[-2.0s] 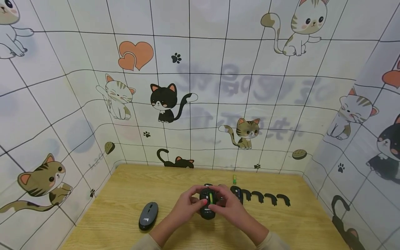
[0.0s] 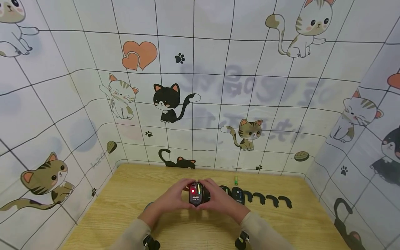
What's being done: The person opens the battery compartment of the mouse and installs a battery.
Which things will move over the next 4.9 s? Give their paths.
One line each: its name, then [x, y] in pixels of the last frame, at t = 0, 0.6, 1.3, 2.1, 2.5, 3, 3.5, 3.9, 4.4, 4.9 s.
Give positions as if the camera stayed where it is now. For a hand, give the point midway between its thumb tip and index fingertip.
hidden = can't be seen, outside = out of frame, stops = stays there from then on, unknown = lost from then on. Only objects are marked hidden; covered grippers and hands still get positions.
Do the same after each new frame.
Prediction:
gray and black mouse: [148, 208] [148, 208] [148, 208] [148, 208] [148, 208] [148, 208] [148, 208] [150, 216] stops
left hand: [199, 194] [197, 192] [196, 194] [196, 194] [193, 191] [180, 194] [165, 203] [153, 211] [151, 216] [151, 217]
right hand: [199, 193] [198, 192] [197, 194] [199, 195] [199, 193] [187, 198] [170, 210] [160, 212] [153, 217] [151, 218]

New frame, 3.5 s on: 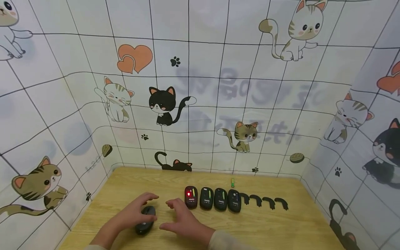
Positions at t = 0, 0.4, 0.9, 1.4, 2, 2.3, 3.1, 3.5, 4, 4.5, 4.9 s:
gray and black mouse: [146, 221] [144, 220] [146, 220] [146, 220] [157, 216] [165, 214] [187, 213] [196, 213] [205, 211] [210, 209] [212, 209]
left hand: [161, 206] [149, 214] [146, 220] [147, 221] [158, 216] [166, 214] [188, 213] [198, 214] [207, 212] [212, 209] [213, 209]
right hand: [166, 214] [156, 215] [149, 221] [147, 222] [157, 218] [165, 215] [188, 213] [198, 214] [209, 211] [213, 210] [214, 209]

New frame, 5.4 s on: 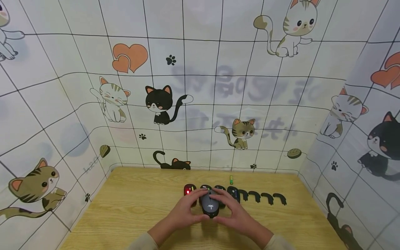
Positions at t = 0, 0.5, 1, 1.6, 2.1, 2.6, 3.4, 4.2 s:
gray and black mouse: [211, 203] [211, 201] [210, 200] [211, 199] [211, 201] [212, 207] [211, 209] [211, 212]
right hand: [213, 206] [214, 202] [214, 199] [216, 195] [216, 195] [215, 199] stops

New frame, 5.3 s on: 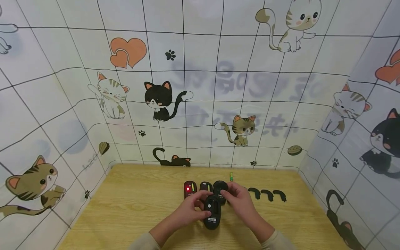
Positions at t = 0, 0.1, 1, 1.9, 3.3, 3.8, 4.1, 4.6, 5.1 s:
black battery cover: [221, 187] [222, 186] [246, 184] [284, 188] [295, 195] [295, 195] stops
right hand: [223, 192] [225, 191] [250, 184] [289, 188] [297, 195] [297, 194] [296, 194] [297, 190] [276, 181]

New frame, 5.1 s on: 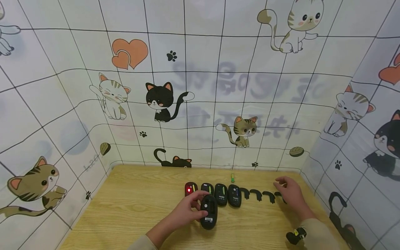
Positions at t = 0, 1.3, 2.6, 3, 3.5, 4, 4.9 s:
green and yellow battery: [233, 178] [233, 178] [225, 176] [221, 183] [215, 197] [212, 201] [211, 204]
right hand: [277, 182] [235, 175] [227, 174] [223, 181] [217, 192] [213, 196] [212, 200]

